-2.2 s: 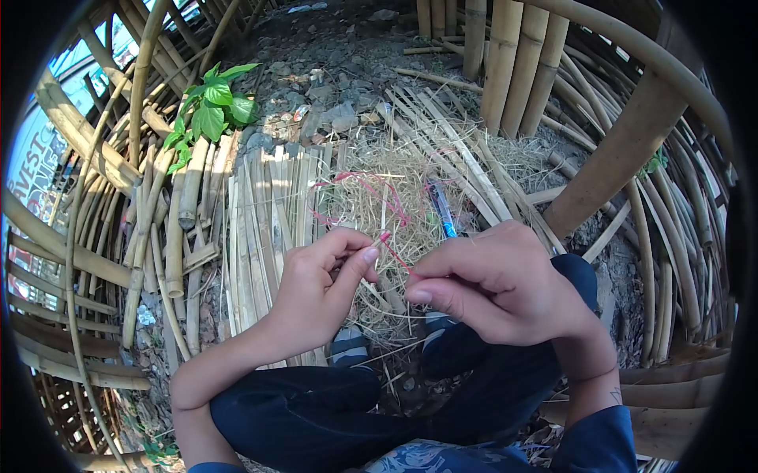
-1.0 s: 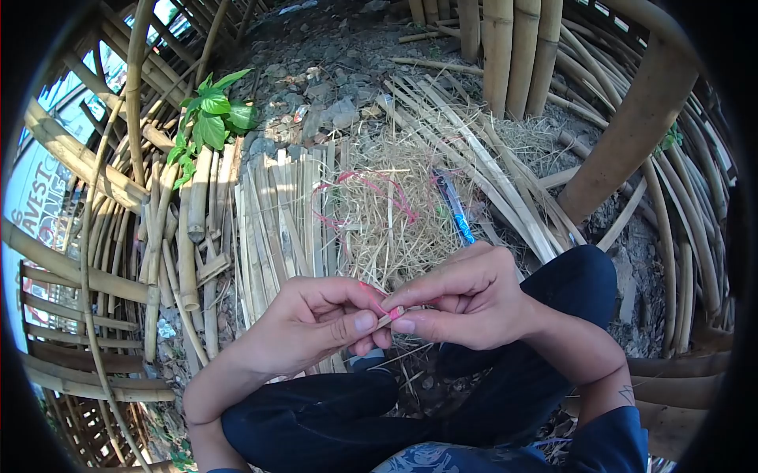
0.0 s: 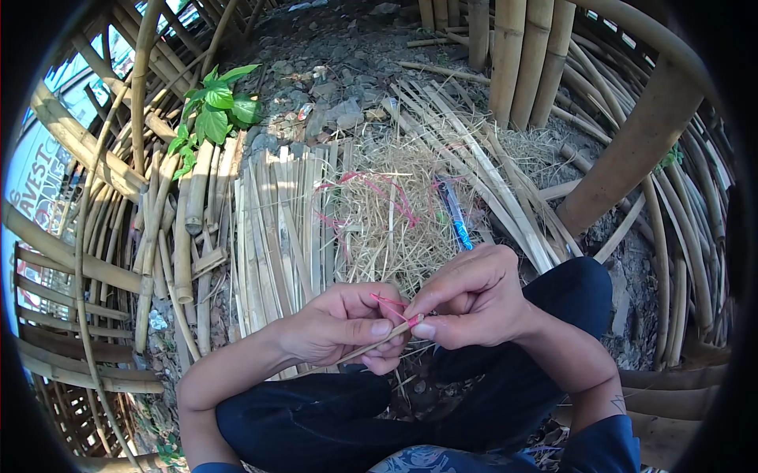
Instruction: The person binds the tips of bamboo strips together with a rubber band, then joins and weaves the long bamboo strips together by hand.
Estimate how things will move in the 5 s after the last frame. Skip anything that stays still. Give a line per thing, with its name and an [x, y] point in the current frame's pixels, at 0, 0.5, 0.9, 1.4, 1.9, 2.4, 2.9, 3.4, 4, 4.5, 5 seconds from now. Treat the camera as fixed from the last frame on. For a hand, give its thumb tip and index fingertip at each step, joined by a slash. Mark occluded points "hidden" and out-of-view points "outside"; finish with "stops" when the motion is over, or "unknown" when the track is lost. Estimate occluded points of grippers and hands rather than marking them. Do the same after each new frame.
pair of long thin bamboo strips: [361, 350] [358, 327] [400, 267] [347, 251] [283, 247] [267, 226] [372, 214] [443, 181] [430, 196] [383, 239] [420, 213]
pink binding band: [413, 320] [417, 276] [495, 177] [601, 117] [626, 116] [610, 60] [646, 28] [662, 47] [607, 7] outside [610, 10]
left hand: [384, 321]/[395, 330] [376, 306]/[398, 302] [372, 292]/[385, 287] [324, 258]/[332, 262] [259, 260]/[263, 264] [248, 239]/[259, 242] [345, 226]/[360, 228] [358, 240]/[366, 236] [293, 213]/[310, 212] [250, 189]/[268, 191] [242, 204]/[259, 209]
right hand: [422, 322]/[407, 306] [421, 284]/[414, 271] [502, 172]/[499, 175] [608, 117]/[601, 119] [631, 116]/[627, 122] [573, 122]/[543, 121] [415, 188]/[401, 194] [425, 201]/[408, 203] [411, 211]/[408, 224] [401, 219]/[394, 227] [394, 234]/[389, 241]

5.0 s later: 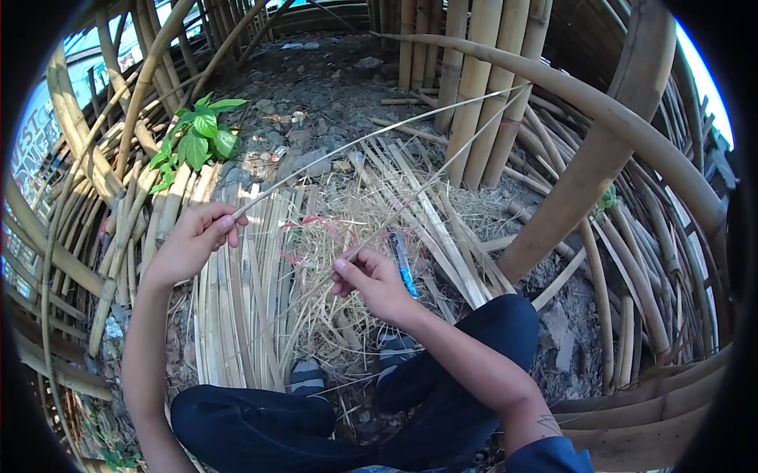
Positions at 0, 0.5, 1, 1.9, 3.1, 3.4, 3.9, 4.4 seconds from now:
pair of long thin bamboo strips: [361, 245] [391, 196] [410, 186] [327, 227] [367, 246] [390, 231] [378, 243] [255, 300]
pink binding band: [528, 85] [530, 52] [564, 84] [499, 135] [401, 225] [404, 225] [391, 239] [383, 268]
left hand: [232, 219]/[243, 226] [204, 261]/[217, 266] [185, 254]/[197, 245] [120, 326]/[119, 308] [383, 250]/[385, 250] [397, 236]/[396, 242] [374, 249]/[373, 252] [350, 290]/[365, 272]
right hand: [341, 259]/[337, 266] [344, 251]/[341, 257] [402, 180]/[394, 183] [482, 128]/[459, 133] [401, 235]/[397, 228] [417, 234]/[412, 223] [413, 248]/[406, 239] [401, 277]/[395, 260]

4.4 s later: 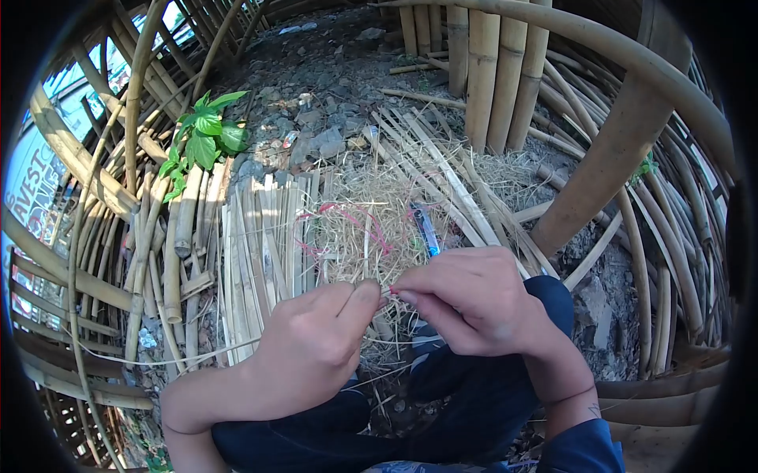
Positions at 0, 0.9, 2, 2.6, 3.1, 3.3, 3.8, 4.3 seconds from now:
pair of long thin bamboo strips: [243, 345] [226, 353] [237, 354] [223, 348] [315, 341] [312, 337] [326, 327] [241, 334]
pink binding band: [392, 291] [382, 321] [392, 340] [382, 331] [388, 332] [384, 330] [391, 312] [384, 314]
left hand: [356, 316]/[371, 295] [354, 340]/[362, 332] [367, 353]/[376, 341] [359, 348]/[371, 359] [367, 352]/[368, 344] [356, 349]/[357, 334] [357, 333]/[365, 309] [356, 328]/[362, 323]
right hand: [416, 299]/[407, 281] [379, 322]/[369, 319] [381, 316]/[377, 307] [401, 328]/[382, 323] [378, 342]/[379, 323] [378, 341]/[374, 326] [389, 319]/[377, 312] [377, 319]/[388, 296]

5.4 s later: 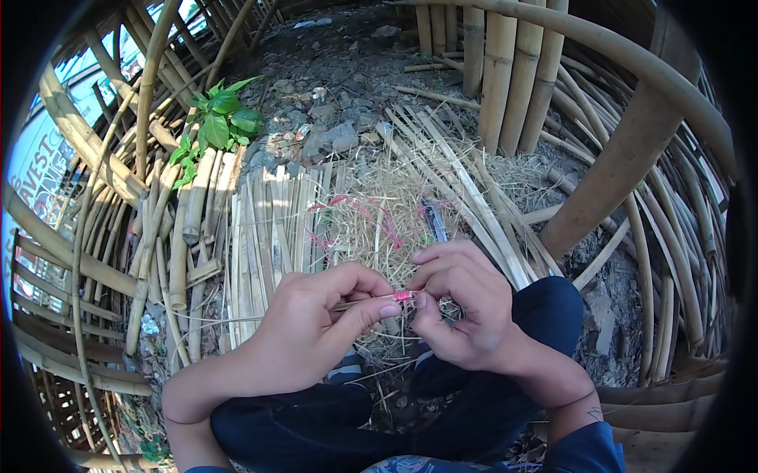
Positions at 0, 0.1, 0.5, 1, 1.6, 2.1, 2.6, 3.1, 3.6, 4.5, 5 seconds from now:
pair of long thin bamboo strips: [255, 319] [251, 318] [255, 317] [263, 327] [255, 333] [252, 326] [270, 333] [289, 356] [271, 306] [286, 299] [281, 290]
pink binding band: [403, 296] [400, 291] [401, 288] [414, 317] [408, 317] [397, 308] [420, 332] [435, 459] [432, 332] [437, 319] [434, 305]
left hand: [386, 303]/[384, 296] [385, 305]/[384, 295] [390, 300]/[393, 286] [398, 329]/[399, 317] [389, 335]/[390, 317] [389, 319]/[394, 301] [395, 345]/[395, 341] [394, 389]/[400, 388] [387, 340]/[403, 332] [405, 331]/[411, 320] [405, 312]/[413, 297]
right hand: [423, 298]/[433, 295] [418, 306]/[430, 305] [445, 256]/[445, 252] [412, 287]/[408, 280] [410, 283]/[404, 285] [412, 286]/[442, 301] [434, 245]/[468, 285] [484, 197]/[501, 223] [454, 260]/[467, 220] [445, 301]/[454, 297] [441, 308]/[449, 305]

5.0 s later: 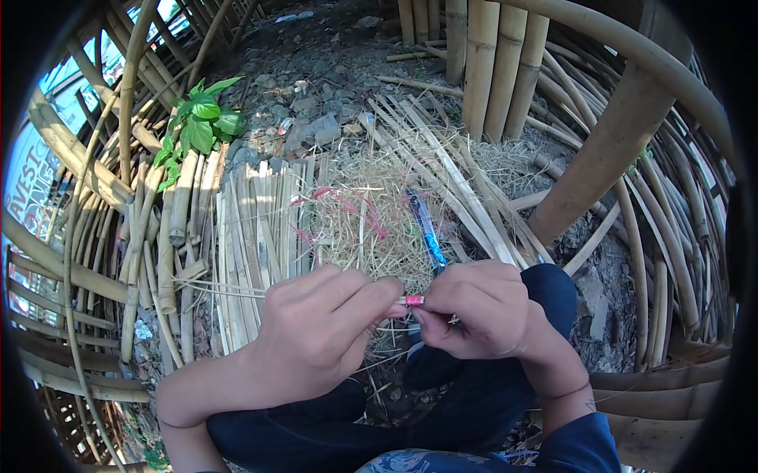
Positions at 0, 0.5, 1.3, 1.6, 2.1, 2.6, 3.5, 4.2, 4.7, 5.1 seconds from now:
pink binding band: [415, 300] [425, 280] [422, 262] [421, 266] [422, 271] [433, 294] [425, 270] [435, 274] [430, 274] [433, 264]
left hand: [384, 309]/[391, 294] [383, 291]/[392, 275] [373, 272]/[374, 260] [377, 277]/[370, 265] [379, 282]/[377, 273] [393, 306]/[385, 294] [379, 285]/[368, 274] [385, 288]/[377, 276] [383, 287]/[375, 275] [392, 283]/[382, 267]
right hand: [423, 303]/[430, 300] [422, 299]/[429, 288] [411, 284]/[419, 272] [413, 280]/[418, 273] [458, 260]/[433, 218] [436, 257]/[419, 272] [432, 264]/[397, 265] [411, 281]/[406, 273] stops

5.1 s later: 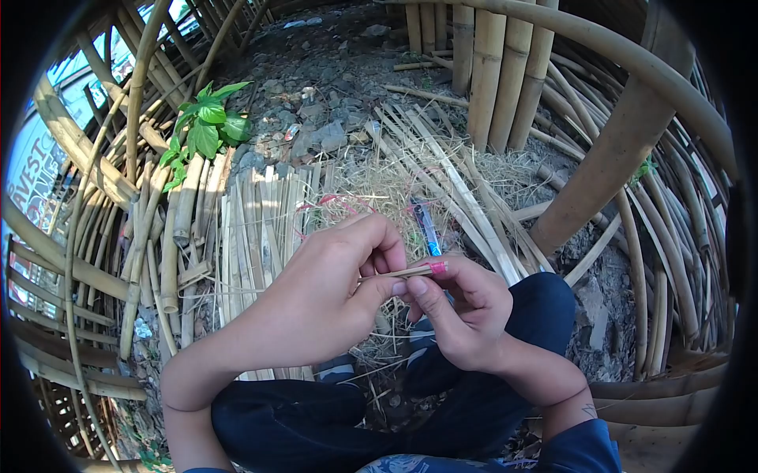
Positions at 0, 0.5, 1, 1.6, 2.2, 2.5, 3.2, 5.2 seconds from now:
pair of long thin bamboo strips: [261, 291] [354, 274] [355, 275] [294, 282] [368, 286] [354, 288] [364, 267] [370, 258]
pink binding band: [438, 268] [449, 264] [458, 253] [468, 241] [482, 275] [483, 270] [482, 245] [479, 231]
left hand: [399, 286]/[390, 271] [397, 283]/[398, 253] [390, 284]/[378, 272] [400, 267]/[397, 259] [415, 294]/[406, 282] [412, 294]/[405, 279] [410, 271]/[402, 256] [412, 254]/[402, 249]
right hand: [413, 284]/[413, 272] [420, 285]/[420, 262] [448, 261]/[434, 258] [469, 227]/[458, 209] [486, 261]/[465, 250] [469, 267]/[461, 253] [451, 266]/[455, 246] [460, 255]/[451, 217]

